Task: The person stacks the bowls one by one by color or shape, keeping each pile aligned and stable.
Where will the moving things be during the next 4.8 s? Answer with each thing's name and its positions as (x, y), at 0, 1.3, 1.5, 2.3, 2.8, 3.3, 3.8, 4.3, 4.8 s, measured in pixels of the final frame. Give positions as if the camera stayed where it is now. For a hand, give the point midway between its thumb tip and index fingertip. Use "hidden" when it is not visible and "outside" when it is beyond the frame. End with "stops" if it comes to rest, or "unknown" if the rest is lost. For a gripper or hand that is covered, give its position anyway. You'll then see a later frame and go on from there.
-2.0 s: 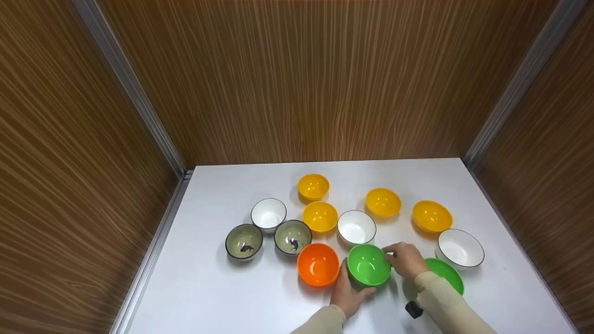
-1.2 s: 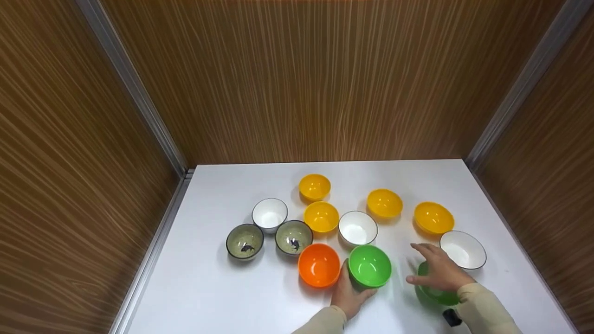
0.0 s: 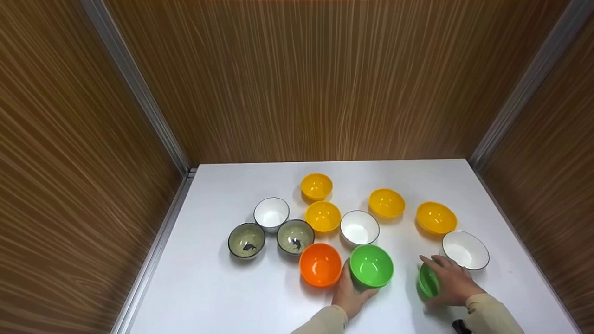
green plastic bowl: (434, 281) (403, 253) (400, 249) (373, 258) (371, 262) stops
right hand: (426, 279) (398, 249) (395, 245) (369, 254) (367, 259) (367, 260) stops

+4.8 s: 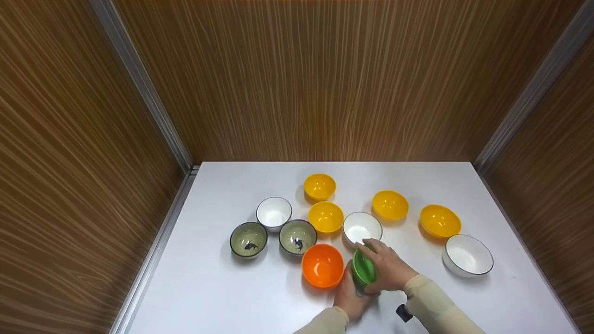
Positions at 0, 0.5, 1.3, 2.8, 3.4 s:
left hand: (369, 272) (369, 272) (367, 274) (283, 252) (248, 242)
right hand: (365, 263) (364, 263) (367, 263) (376, 235) (331, 239)

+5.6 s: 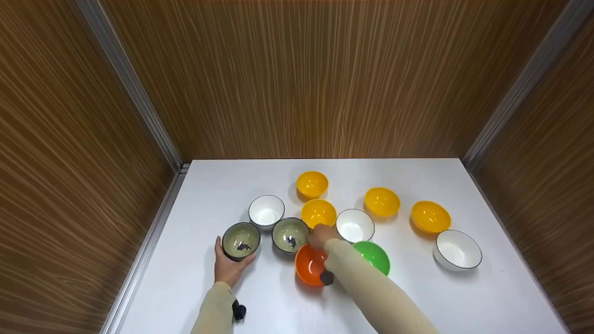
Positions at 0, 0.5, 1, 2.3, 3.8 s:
olive patterned bowl: (241, 240) (243, 239) (242, 240) (265, 231) (284, 231)
left hand: (242, 243) (246, 238) (245, 237) (267, 228) (286, 228)

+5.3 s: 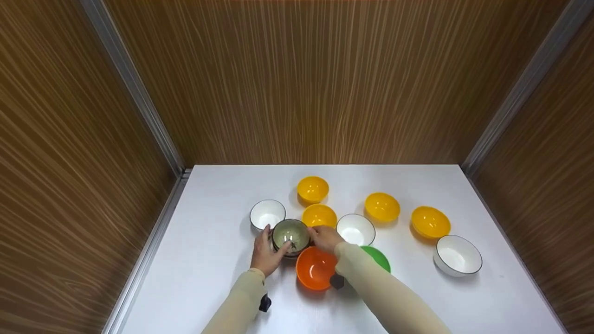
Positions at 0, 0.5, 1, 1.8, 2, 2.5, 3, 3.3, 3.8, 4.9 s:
left hand: (285, 231) (281, 236) (279, 233) (281, 233) (280, 232) (279, 234) (259, 236) (247, 240) (256, 247) (262, 256)
right hand: (313, 228) (313, 230) (311, 229) (310, 229) (310, 229) (312, 227) (346, 213) (386, 209) (441, 220) (474, 260)

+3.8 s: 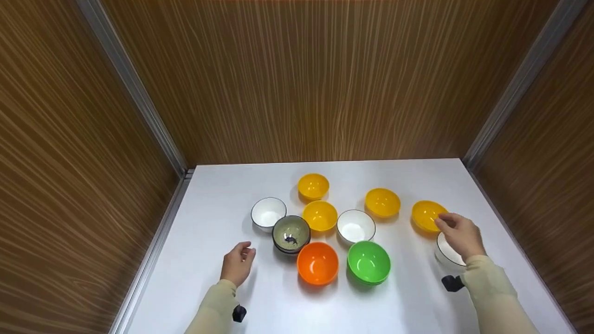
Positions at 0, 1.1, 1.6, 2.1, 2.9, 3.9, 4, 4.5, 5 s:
white bowl with dark rim: (454, 250) (452, 249) (432, 249) (414, 242) (400, 239) stops
left hand: (258, 244) (264, 252) (263, 249) (262, 242) (268, 245) (288, 242) (293, 241) (322, 232) (341, 229)
right hand: (441, 214) (475, 253) (453, 250) (435, 244) (422, 240) (385, 216) (382, 216) (375, 220) (374, 224)

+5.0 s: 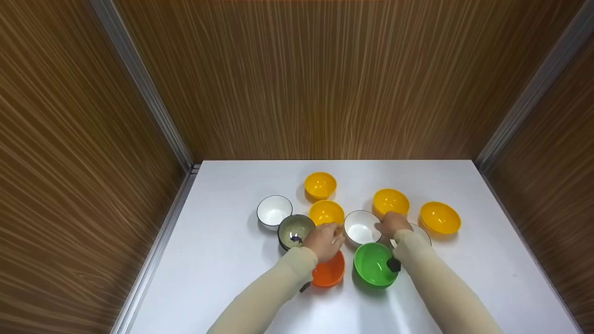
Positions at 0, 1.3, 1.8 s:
left hand: (348, 230) (362, 238) (364, 233)

